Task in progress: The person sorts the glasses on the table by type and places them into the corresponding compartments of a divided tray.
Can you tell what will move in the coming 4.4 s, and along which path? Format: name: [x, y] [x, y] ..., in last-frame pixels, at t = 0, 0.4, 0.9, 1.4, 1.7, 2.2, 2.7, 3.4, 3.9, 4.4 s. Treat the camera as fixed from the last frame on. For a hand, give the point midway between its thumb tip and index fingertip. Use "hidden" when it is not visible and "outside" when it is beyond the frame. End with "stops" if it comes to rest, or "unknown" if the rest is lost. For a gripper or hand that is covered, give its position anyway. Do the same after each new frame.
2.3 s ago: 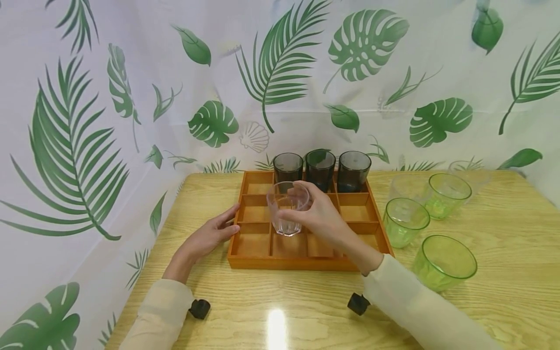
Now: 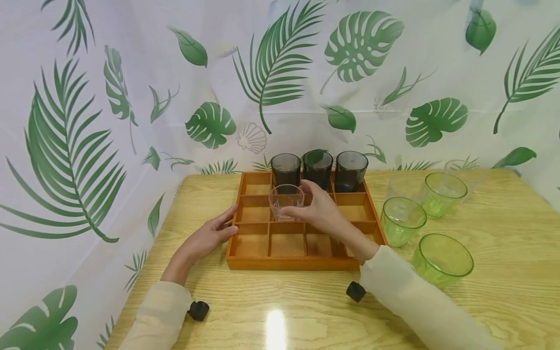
green glass: [442, 195] [442, 195] [442, 195] [442, 195] [442, 195] [442, 195] [436, 182] [434, 176] stops
green glass: [440, 262] [440, 262] [440, 262] [440, 262] [440, 262] [440, 262] [440, 262] [428, 249] [417, 246] [416, 246]
right hand: [301, 193] [333, 185] [399, 182] [427, 190] [425, 194] [418, 192] [409, 184] [402, 178] stops

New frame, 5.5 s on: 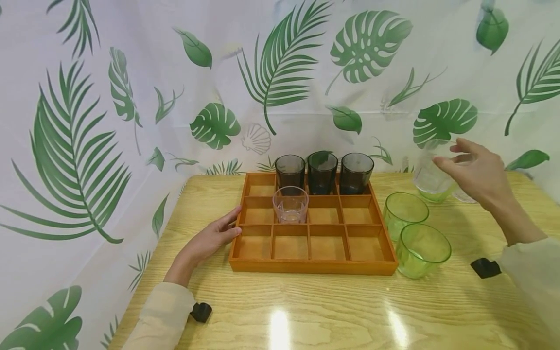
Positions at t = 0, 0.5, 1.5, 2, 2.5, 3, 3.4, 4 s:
clear glass: [437, 168] [454, 174] [422, 185] [387, 186] [346, 192] [329, 188] [328, 194] [324, 204]
right hand: [439, 150] [454, 156] [422, 170] [391, 169] [349, 183] [333, 181] [331, 183] [330, 194]

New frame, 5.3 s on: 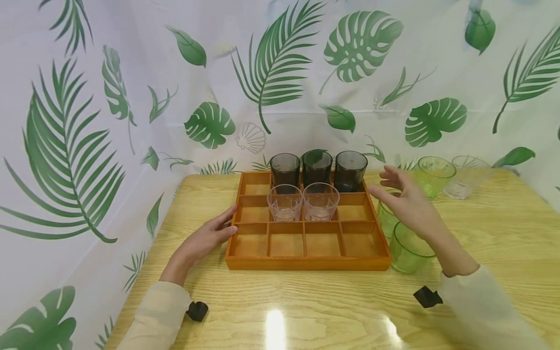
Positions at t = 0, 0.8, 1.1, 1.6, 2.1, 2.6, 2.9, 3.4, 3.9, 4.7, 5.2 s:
clear glass: [466, 178] [466, 178] [466, 178] [466, 178] [466, 178] [466, 178] [466, 178] [464, 177] [463, 178] [482, 190] [479, 193]
right hand: [377, 175] [435, 180] [460, 183] [478, 186] [479, 177] [478, 170] [465, 178] [467, 166] [455, 171] [484, 177] [482, 179]

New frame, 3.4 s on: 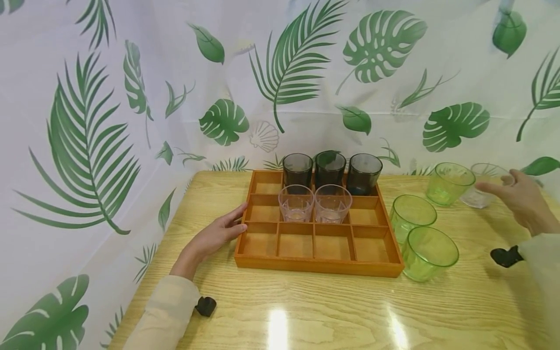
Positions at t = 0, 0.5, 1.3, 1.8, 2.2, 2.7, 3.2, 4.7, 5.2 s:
clear glass: [486, 185] [486, 187] [504, 199] [503, 203] [501, 204] [488, 197] [469, 192] [379, 192] [374, 199]
right hand: [487, 174] [474, 178] [505, 185] [504, 188] [502, 188] [490, 182] [473, 177] [381, 181] [375, 190]

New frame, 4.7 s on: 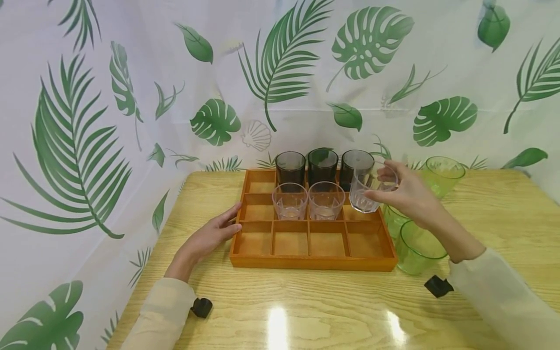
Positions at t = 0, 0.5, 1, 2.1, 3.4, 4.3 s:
clear glass: [371, 188] [367, 195] [364, 198] [363, 203] stops
right hand: [373, 177] [367, 185] [361, 192] [399, 180] [463, 181] [452, 172]

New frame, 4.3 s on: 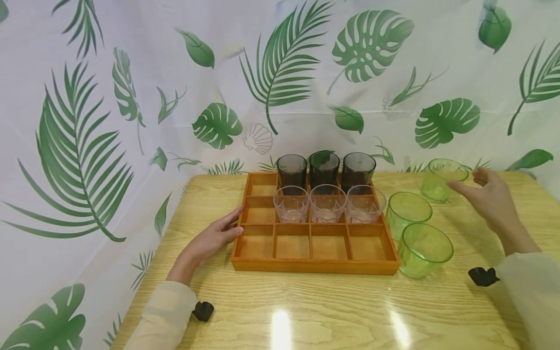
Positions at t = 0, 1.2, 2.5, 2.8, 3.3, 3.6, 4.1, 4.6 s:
green glass: [443, 181] [442, 181] [473, 200] [481, 205] [484, 206] [476, 203] [458, 203] [421, 208]
right hand: [455, 174] [441, 167] [469, 183] [478, 187] [480, 187] [475, 187] [455, 187] [418, 192]

